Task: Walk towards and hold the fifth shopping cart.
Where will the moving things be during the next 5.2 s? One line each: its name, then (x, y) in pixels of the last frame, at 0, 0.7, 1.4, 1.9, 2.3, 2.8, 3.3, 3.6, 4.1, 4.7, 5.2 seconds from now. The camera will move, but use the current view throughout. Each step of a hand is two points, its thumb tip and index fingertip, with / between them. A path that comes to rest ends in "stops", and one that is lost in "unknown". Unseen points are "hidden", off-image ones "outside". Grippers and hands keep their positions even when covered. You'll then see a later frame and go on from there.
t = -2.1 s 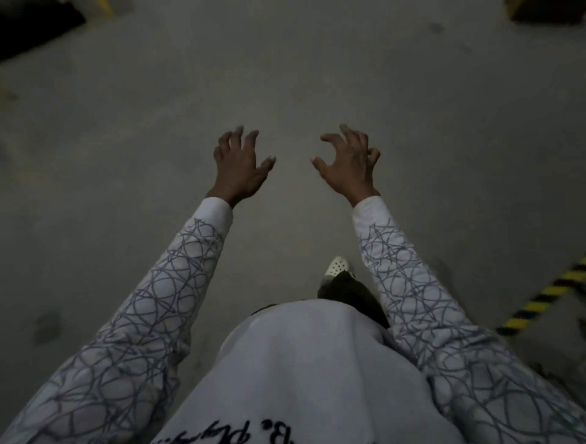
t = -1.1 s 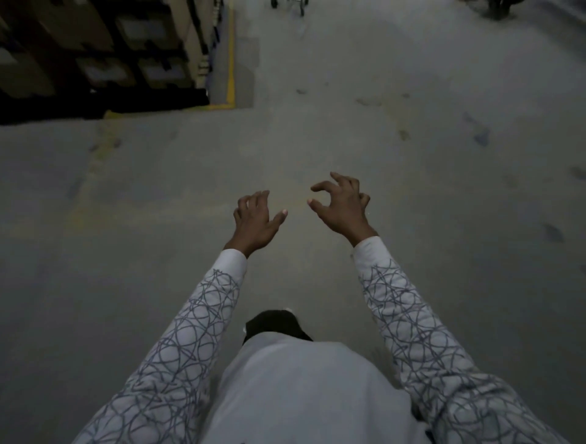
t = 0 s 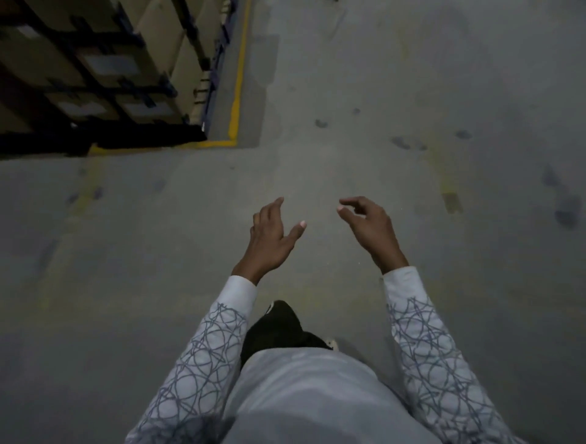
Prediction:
left hand: (303, 221)/(281, 197) (332, 31)/(332, 38) outside outside outside outside outside outside outside outside outside
right hand: (339, 208)/(340, 203) (369, 46)/(369, 48) outside outside outside outside outside outside outside outside outside

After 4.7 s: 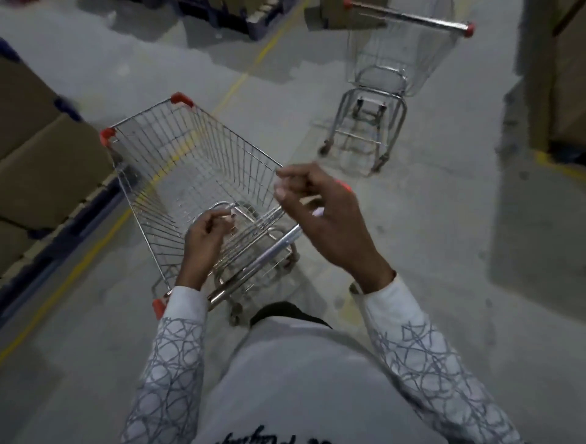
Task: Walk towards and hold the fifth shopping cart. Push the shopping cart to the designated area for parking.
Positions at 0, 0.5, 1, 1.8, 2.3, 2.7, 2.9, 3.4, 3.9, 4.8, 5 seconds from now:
metal shopping cart with two red front corners: (215, 201) (200, 202) (191, 228) (106, 397) outside outside outside outside outside hidden hidden
left hand: (231, 222)/(232, 215) (270, 274)/(240, 286) (282, 285)/(279, 294) (257, 394)/(256, 411) outside outside outside outside unknown
right hand: (281, 191)/(283, 174) (283, 262)/(259, 232) (310, 249)/(290, 236) (250, 341)/(229, 336) outside outside outside outside unknown

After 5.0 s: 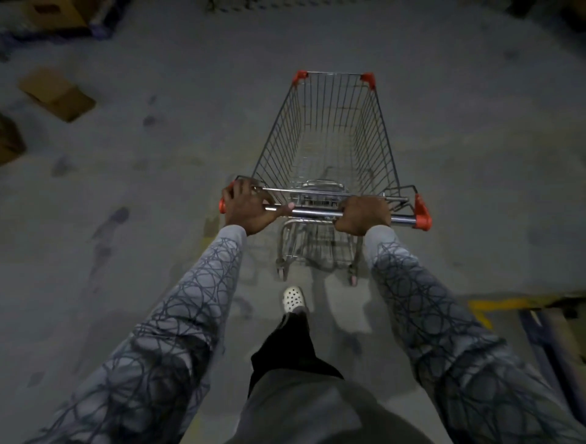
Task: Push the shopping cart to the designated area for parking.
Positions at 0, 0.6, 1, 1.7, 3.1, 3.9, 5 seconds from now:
metal shopping cart with two red front corners: (328, 157) (319, 33) outside outside outside outside outside
left hand: (292, 206)/(272, 207) (294, 72)/(281, 84) (301, 19)/(289, 30) outside outside outside outside
right hand: (336, 224)/(341, 215) (319, 79)/(338, 80) (322, 22)/(345, 33) outside outside outside outside

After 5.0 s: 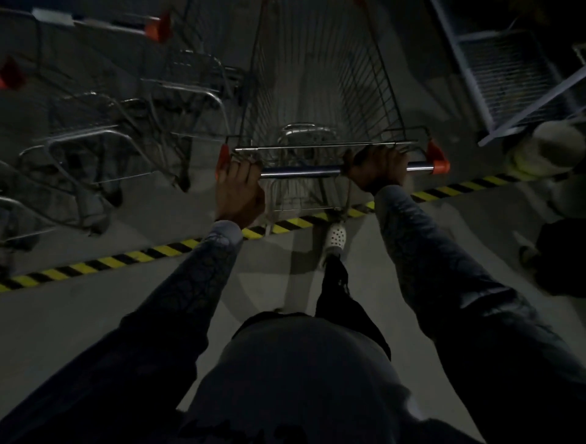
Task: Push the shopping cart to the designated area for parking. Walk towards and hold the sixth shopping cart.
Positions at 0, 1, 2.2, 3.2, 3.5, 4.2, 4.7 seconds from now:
metal shopping cart with two red front corners: (316, 96) outside hidden hidden hidden hidden hidden
left hand: (253, 187)/(255, 169) (267, 41)/outside (267, 297)/(241, 330) outside unknown
right hand: (348, 153)/(370, 159) outside (254, 245)/(218, 234) outside outside outside unknown

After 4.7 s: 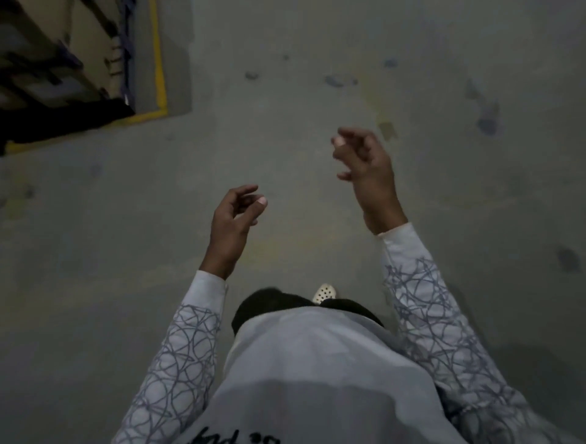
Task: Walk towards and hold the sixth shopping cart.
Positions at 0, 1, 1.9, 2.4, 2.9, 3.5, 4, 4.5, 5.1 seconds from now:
left hand: (261, 200)/(257, 188) outside outside outside outside outside outside outside outside
right hand: (336, 142)/(340, 132) outside outside outside outside outside outside outside outside

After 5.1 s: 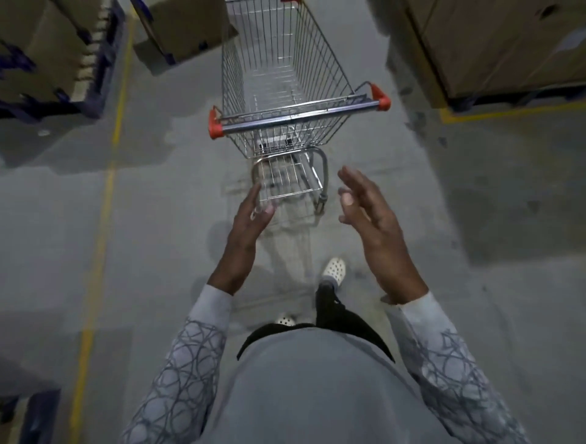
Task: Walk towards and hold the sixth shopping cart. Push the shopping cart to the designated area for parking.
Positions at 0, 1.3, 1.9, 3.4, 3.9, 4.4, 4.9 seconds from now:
metal shopping cart with one red front corner: (284, 96) (275, 25) outside outside outside outside outside
left hand: (273, 208)/(264, 181) (270, 97)/(269, 74) (259, 45)/(261, 33) outside outside outside outside
right hand: (343, 196)/(344, 167) (317, 89)/(306, 63) (302, 55)/(298, 33) outside outside outside outside

